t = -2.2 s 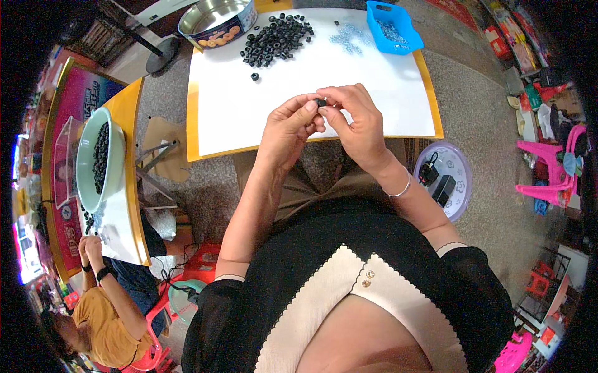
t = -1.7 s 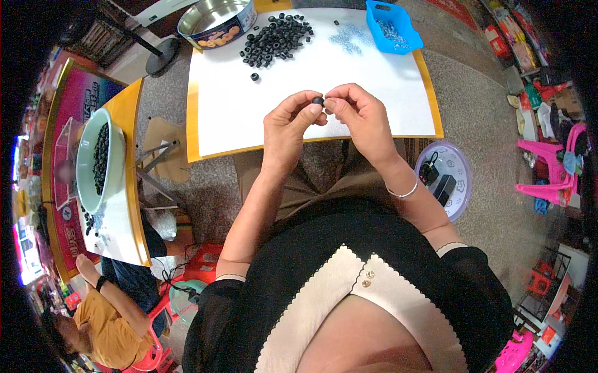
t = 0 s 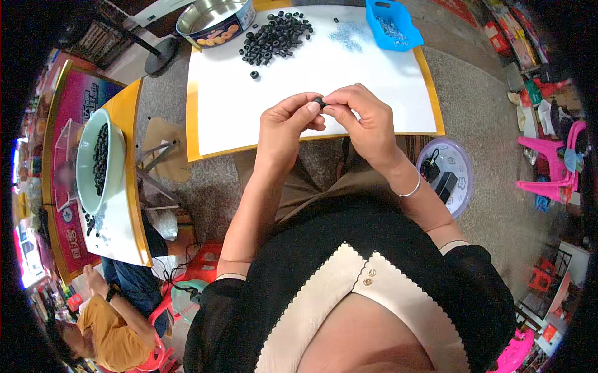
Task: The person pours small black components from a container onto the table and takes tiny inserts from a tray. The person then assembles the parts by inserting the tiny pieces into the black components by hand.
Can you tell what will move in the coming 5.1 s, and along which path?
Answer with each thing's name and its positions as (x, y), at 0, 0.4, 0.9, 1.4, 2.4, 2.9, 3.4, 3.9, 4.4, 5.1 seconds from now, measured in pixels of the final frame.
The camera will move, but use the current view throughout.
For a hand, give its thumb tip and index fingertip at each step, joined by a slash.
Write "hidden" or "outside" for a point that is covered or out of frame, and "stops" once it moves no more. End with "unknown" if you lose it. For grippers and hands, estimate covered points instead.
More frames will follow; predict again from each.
black round plastic cap: (319, 102) (317, 102) (325, 112) (324, 107) hidden hidden hidden hidden hidden hidden
black round plastic cap: (254, 75) (254, 75) (254, 75) (254, 75) (254, 75) (254, 75) (254, 75) (254, 75) (254, 75) (279, 84)
left hand: (313, 104)/(318, 96) (316, 105)/(320, 96) (321, 107)/(335, 114) (314, 96)/(333, 103) (284, 85)/(293, 84) (285, 91)/(293, 90) (283, 85)/(291, 83) (274, 81)/(283, 79) (262, 82)/(268, 82) (249, 82)/(244, 77)
right hand: (330, 108)/(332, 100) (328, 111)/(330, 104) (320, 127)/(322, 105) (327, 116)/(324, 98) outside outside outside (337, 19)/(337, 19) (322, 65)/(321, 65) (367, 65)/(366, 65)

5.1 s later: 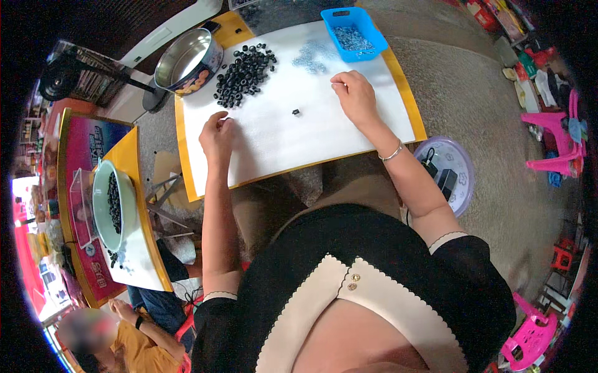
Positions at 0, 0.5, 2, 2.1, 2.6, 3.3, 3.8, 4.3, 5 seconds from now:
black round plastic cap: (252, 123) (270, 128) (289, 125) (287, 127) (287, 136) (270, 130) (281, 129) (277, 134) (275, 139)
small black plastic plug: (296, 112) (296, 112) (296, 112) (296, 112) (297, 112) (299, 112) (281, 129) hidden hidden
left hand: (230, 121)/(225, 116) (264, 124)/(268, 121) (283, 126)/(290, 120) (284, 129)/(290, 122) (281, 137)/(291, 128) (262, 131)/(272, 125) (276, 130)/(282, 123) (277, 133)/(280, 126) (267, 133)/(285, 130)
right hand: (336, 83)/(335, 83) (319, 70)/(322, 70) (295, 127)/(294, 123) (295, 130)/(295, 126) (289, 140)/(286, 130) (304, 112)/(301, 104) (289, 129)/(285, 124) (286, 138)/(284, 131) (285, 148)/(283, 134)

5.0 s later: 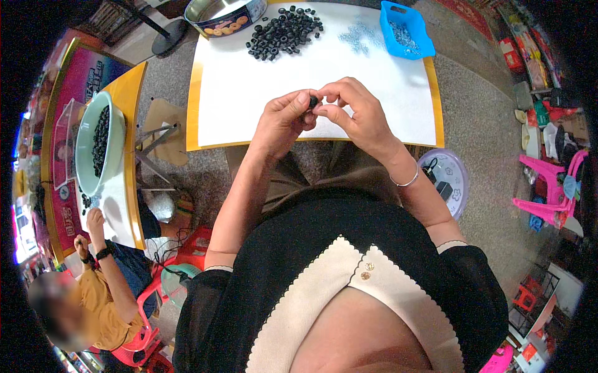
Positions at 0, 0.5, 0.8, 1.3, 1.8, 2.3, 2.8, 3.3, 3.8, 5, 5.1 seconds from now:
black round plastic cap: (313, 102) (314, 96) (322, 89) hidden hidden hidden hidden hidden hidden hidden hidden
black round plastic cap: hidden hidden hidden hidden hidden hidden (313, 76) (299, 86) (317, 94) (310, 89) (306, 85)
left hand: (304, 93)/(321, 97) (306, 89)/(321, 90) (305, 89)/(321, 88) (274, 80)/(287, 78) (274, 84)/(287, 81) (274, 84)/(288, 80) (306, 81)/(306, 67) (297, 87)/(298, 82) (316, 95)/(317, 90) (308, 90)/(310, 85) (304, 87)/(303, 80)
right hand: (321, 114)/(322, 99) (323, 106)/(320, 90) (327, 94)/(323, 81) outside (312, 44)/(310, 41) (307, 44)/(308, 40) (324, 73)/(316, 71) (362, 76)/(360, 75) (366, 57)/(372, 55) (372, 81)/(373, 77) (370, 82)/(372, 78)

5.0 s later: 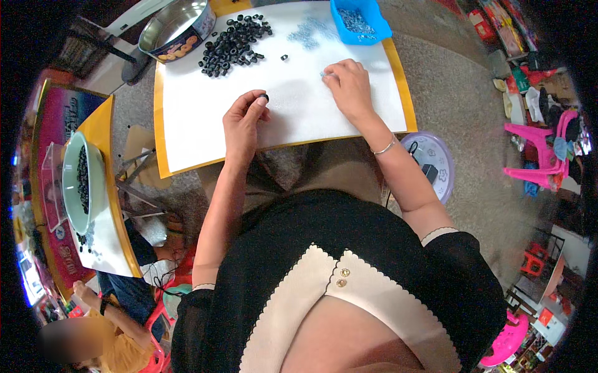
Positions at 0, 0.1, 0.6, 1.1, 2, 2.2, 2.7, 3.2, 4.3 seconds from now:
left hand: (263, 99)/(265, 93) (259, 97)/(258, 89) (315, 82)/(312, 80) (314, 77)/(316, 78) (320, 78)/(318, 76) (320, 76)/(319, 75) (312, 73)/(314, 75) (313, 79)/(313, 76) (323, 82)/(322, 81)

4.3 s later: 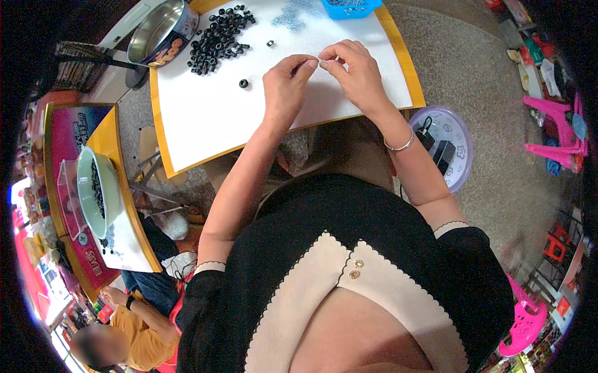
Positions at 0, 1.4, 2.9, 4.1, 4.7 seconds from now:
left hand: (313, 63)/(313, 62) (304, 56)/(302, 53) (292, 48)/(293, 42) (295, 47)/(296, 41) (301, 44)/(303, 40)
right hand: (324, 61)/(326, 56) (312, 51)/(316, 51) (332, 39)/(328, 37) (318, 40)/(324, 37) (313, 45)/(310, 47)

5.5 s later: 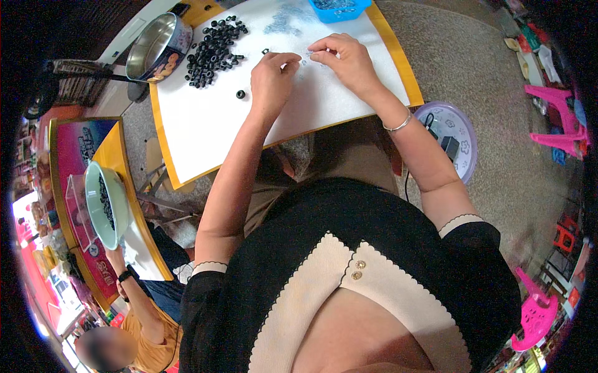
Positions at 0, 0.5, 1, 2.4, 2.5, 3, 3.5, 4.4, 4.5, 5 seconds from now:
tiny tangled metal springs: hidden hidden hidden hidden hidden (288, 41) (286, 51) (282, 56) stops
left hand: (296, 62)/(295, 59) (305, 55)/(304, 56) (288, 71)/(287, 66) (268, 40)/(269, 36) (269, 40)/(269, 37) (283, 39)/(287, 39) (281, 49)/(287, 49) (270, 57)/(281, 51) (272, 57)/(281, 51) (282, 63)/(283, 58)
right hand: (314, 55)/(314, 50) (311, 52)/(314, 58) (332, 48)/(336, 46) (291, 39)/(294, 35) (291, 40)/(293, 36) (293, 43)/(291, 37) (290, 50)/(293, 50) (289, 54)/(284, 53) (290, 55)/(286, 52) (289, 57)/(290, 61)

